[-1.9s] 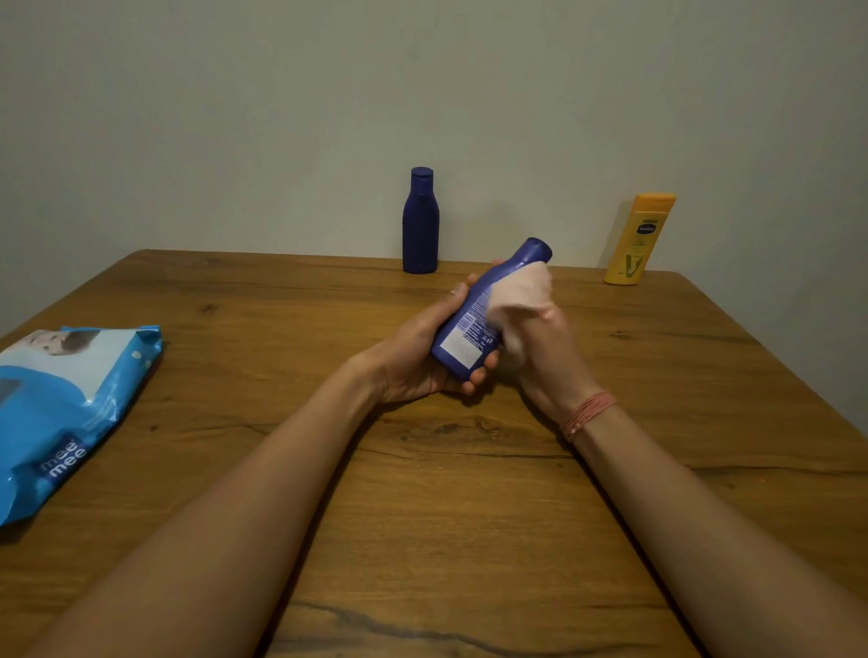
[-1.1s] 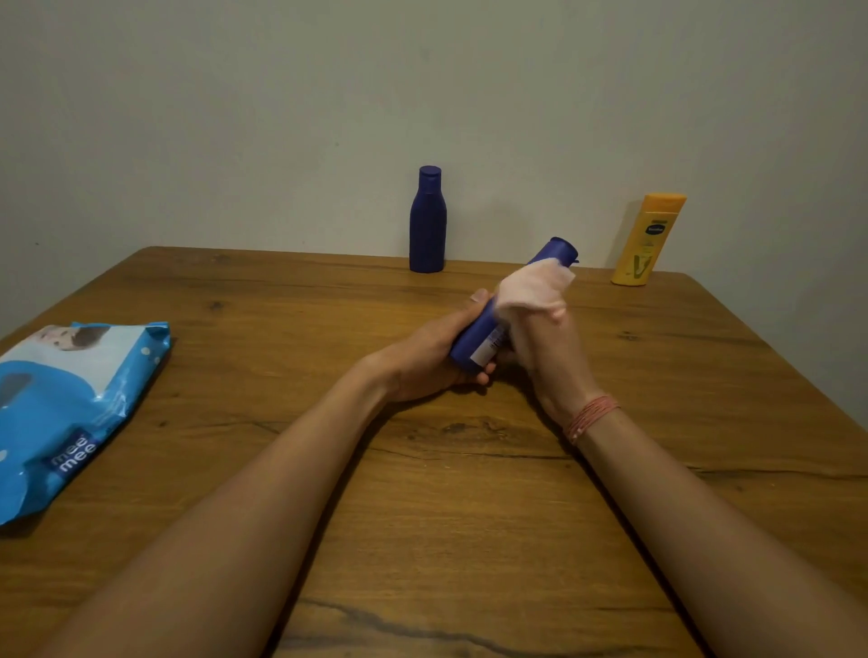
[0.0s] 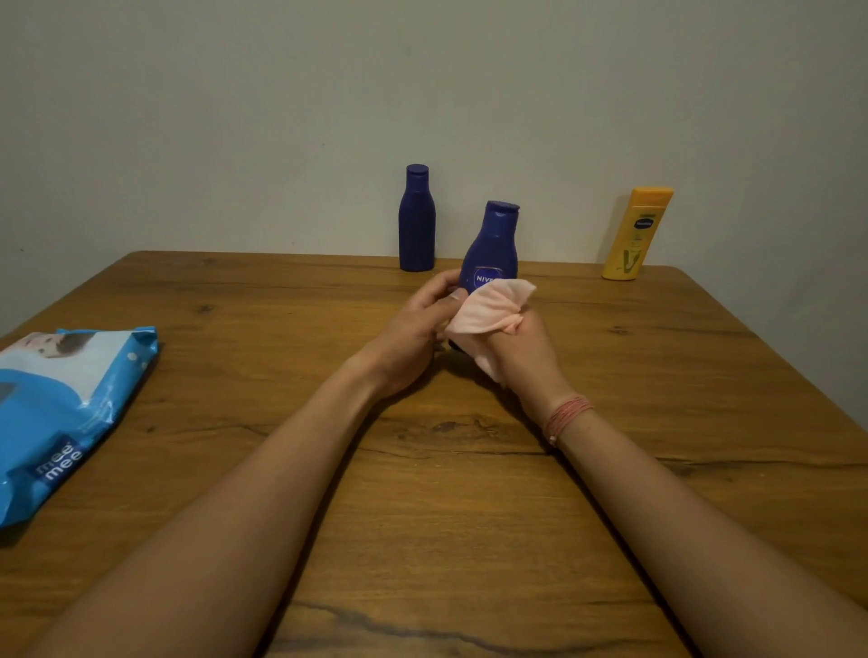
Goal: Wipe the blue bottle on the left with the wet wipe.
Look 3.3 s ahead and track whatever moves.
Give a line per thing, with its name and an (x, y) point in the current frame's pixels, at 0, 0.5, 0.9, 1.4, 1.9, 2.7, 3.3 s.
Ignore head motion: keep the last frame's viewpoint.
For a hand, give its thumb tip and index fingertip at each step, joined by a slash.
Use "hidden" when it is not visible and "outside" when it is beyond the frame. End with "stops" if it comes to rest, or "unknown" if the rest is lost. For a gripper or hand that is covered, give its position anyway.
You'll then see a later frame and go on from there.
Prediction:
blue Nivea lotion bottle: (487, 278) (454, 329) (453, 331) (458, 334) (390, 288) (422, 304) (427, 314)
pale pink wet wipe: (487, 313) (461, 331) (460, 325) (462, 333) (490, 316) (484, 319) (484, 361)
left hand: (466, 290)/(476, 275) (442, 264)/(470, 268) (440, 264)/(470, 267) (439, 264)/(471, 267) (329, 252)/(364, 256) (375, 261)/(416, 272) (399, 252)/(438, 264)
right hand: (468, 327)/(468, 306) (439, 338)/(446, 315) (436, 336)/(437, 316) (436, 337)/(445, 319) (462, 316)/(483, 261) (457, 318)/(451, 290) (458, 314)/(405, 321)

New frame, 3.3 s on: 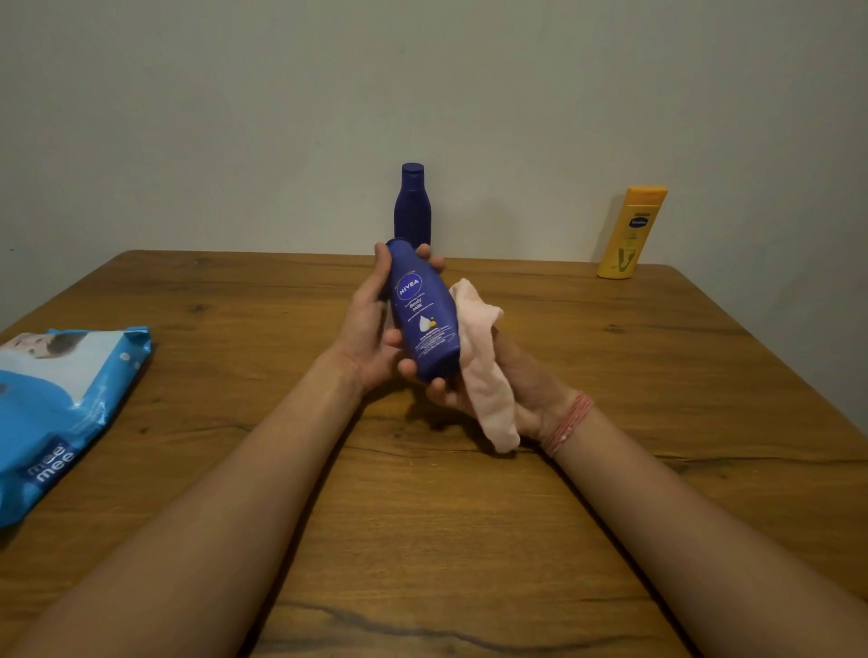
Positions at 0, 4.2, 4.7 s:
blue Nivea lotion bottle: (423, 313) (437, 341) (437, 352)
pale pink wet wipe: (480, 360) (466, 341) (459, 344)
left hand: (395, 251)/(434, 263) (433, 268)/(453, 269) (436, 270)/(459, 259)
right hand: (454, 313)/(401, 320) (455, 330)/(446, 319) (436, 328)/(428, 331)

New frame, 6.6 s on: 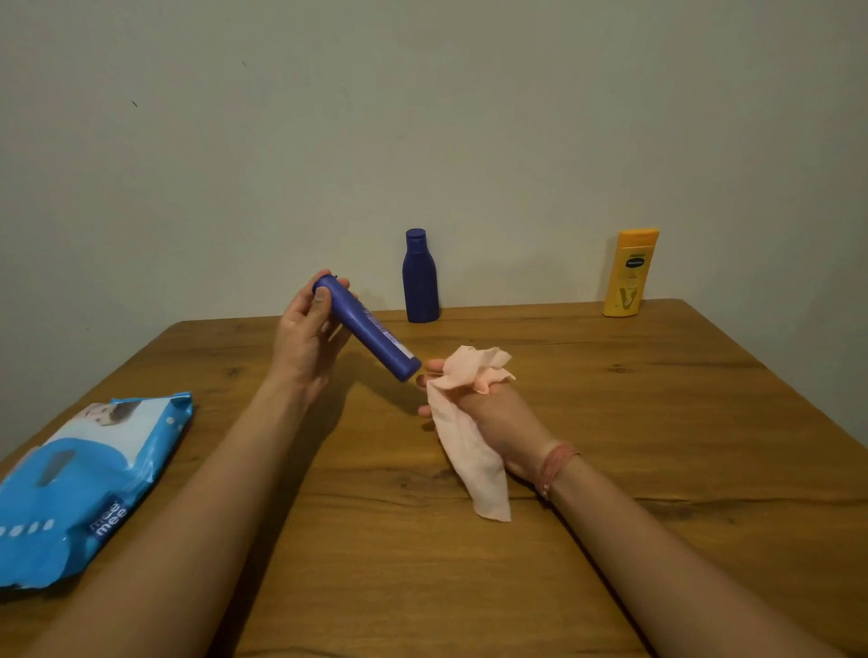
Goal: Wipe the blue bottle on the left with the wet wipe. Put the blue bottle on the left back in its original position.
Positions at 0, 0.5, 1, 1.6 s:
blue Nivea lotion bottle: (369, 330) (240, 289) (219, 293) (217, 292)
left hand: (329, 292)/(331, 275) (222, 254)/(202, 237) (208, 256)/(189, 240) (208, 256)/(179, 238)

